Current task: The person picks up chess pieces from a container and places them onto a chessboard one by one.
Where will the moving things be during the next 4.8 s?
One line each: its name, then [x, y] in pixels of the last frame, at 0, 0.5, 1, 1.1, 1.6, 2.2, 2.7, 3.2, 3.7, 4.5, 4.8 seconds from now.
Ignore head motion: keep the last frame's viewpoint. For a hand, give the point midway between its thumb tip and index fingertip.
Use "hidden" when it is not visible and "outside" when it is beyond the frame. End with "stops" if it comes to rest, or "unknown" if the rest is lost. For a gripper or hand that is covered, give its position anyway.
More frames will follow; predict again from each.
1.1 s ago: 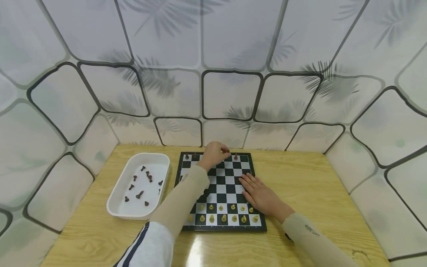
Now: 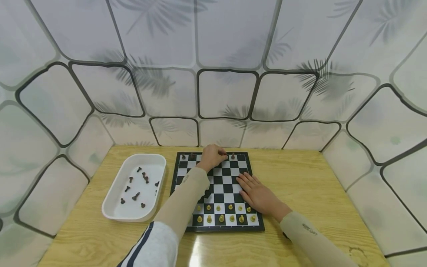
left hand: [227, 156] [227, 156] [227, 157] [227, 157] [227, 156] [218, 144] [198, 140] [168, 144] [150, 157] [145, 178] [146, 181]

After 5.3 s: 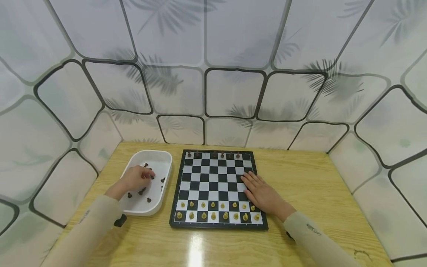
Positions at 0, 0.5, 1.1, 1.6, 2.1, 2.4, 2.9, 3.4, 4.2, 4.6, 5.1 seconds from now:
dark brown chess rook: [153, 177] [151, 176] [152, 177] [151, 178] [148, 172] [147, 165] [155, 157] [171, 152] [194, 148] [202, 147] [214, 148]
left hand: [152, 179] [152, 175] [152, 177] [151, 180] [150, 173] [150, 167] [158, 161] [175, 155] [198, 150] [206, 148] [218, 150]

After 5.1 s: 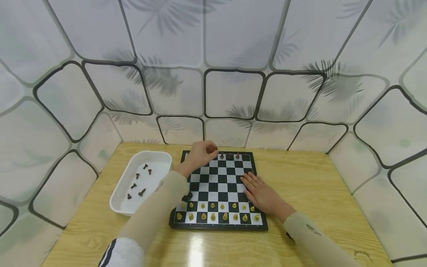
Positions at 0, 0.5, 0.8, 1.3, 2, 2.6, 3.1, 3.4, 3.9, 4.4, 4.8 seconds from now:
dark brown chess rook: [213, 149] [223, 150] [228, 150] [236, 150] [243, 151] [245, 154] stops
left hand: [218, 151] [226, 151] [232, 151] [241, 151] [246, 152] [249, 154] [249, 155] [248, 154] [247, 153] [241, 150] [228, 149]

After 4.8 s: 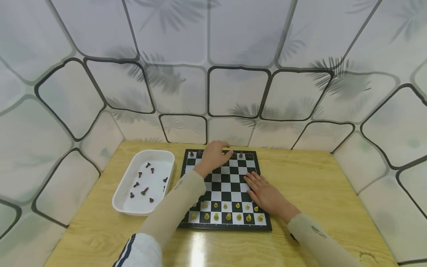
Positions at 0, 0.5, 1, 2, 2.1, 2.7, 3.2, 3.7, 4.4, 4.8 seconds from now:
tall dark brown chess piece: [145, 191] [145, 191] [145, 191] [145, 191] [145, 191] [144, 190] [143, 191] [142, 191] [143, 180] [148, 170]
left hand: [232, 149] [203, 147] [169, 152] [146, 179] [145, 184] [146, 194] [146, 194] [144, 196] [148, 183] [154, 171]

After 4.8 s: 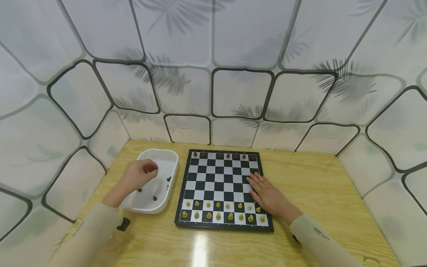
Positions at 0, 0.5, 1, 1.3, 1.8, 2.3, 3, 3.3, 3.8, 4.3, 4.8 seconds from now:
tall dark brown chess piece: [152, 168] [168, 158] [182, 150] [191, 148] [199, 146] [202, 145] [209, 149] [211, 151] [211, 153] stops
left hand: [158, 170] [176, 159] [188, 152] [196, 149] [204, 148] [206, 147] [213, 150] [214, 152] [213, 155] [213, 152] [206, 146]

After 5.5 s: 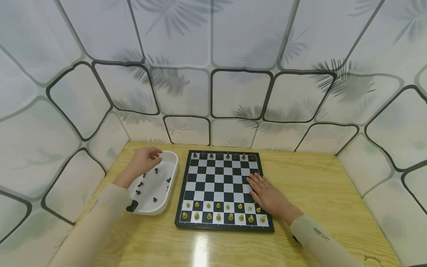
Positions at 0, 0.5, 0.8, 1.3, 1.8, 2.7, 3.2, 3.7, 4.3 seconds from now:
dark brown chess pawn: [156, 171] [156, 171] [156, 171] [156, 171] [157, 171] [160, 170] [161, 164] [162, 161] [173, 154]
left hand: [163, 155] [153, 166] [155, 170] [156, 171] [157, 173] [161, 170] [160, 163] [162, 160] [175, 154]

